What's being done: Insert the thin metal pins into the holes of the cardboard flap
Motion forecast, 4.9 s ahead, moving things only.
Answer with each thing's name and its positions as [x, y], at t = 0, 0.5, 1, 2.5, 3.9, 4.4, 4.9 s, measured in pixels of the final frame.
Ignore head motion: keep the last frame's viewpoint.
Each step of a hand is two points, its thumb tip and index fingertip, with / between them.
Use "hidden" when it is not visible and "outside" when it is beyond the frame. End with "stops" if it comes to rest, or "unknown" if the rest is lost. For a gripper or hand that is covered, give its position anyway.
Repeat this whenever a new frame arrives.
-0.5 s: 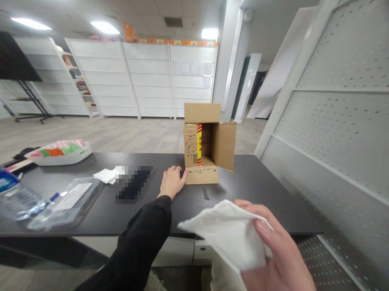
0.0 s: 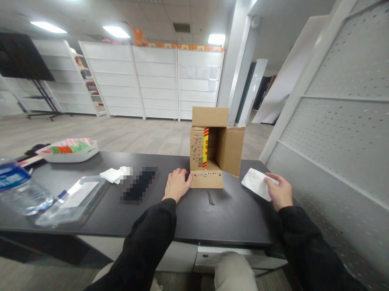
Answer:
white paper tissue: [258, 184] [251, 176] stops
thin metal pin: [211, 198] [211, 198] [211, 198] [211, 196] [210, 172] stops
right hand: [264, 178]/[265, 175] [260, 174]/[259, 171] [255, 171]/[254, 169] [211, 201]/[206, 193] [214, 172]/[210, 171] [213, 172]/[209, 171] [210, 173]/[207, 173]

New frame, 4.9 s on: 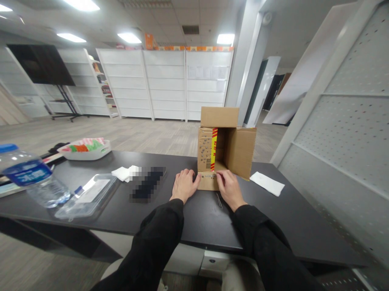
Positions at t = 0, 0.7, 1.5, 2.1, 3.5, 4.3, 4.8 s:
thin metal pin: [219, 200] [219, 200] [219, 200] [219, 200] [219, 200] [218, 194] [217, 190]
right hand: [219, 175]/[215, 175] [219, 176]/[216, 176] [219, 178]/[216, 178] [219, 178]/[216, 178] [223, 208]/[216, 200] [217, 199]/[214, 198] [218, 186]/[215, 191]

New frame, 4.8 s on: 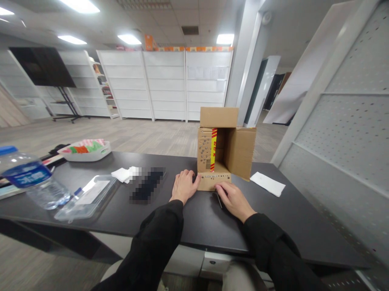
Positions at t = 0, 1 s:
thin metal pin: [217, 191] [219, 174]
right hand: [218, 187]/[215, 192] [222, 174]/[218, 174]

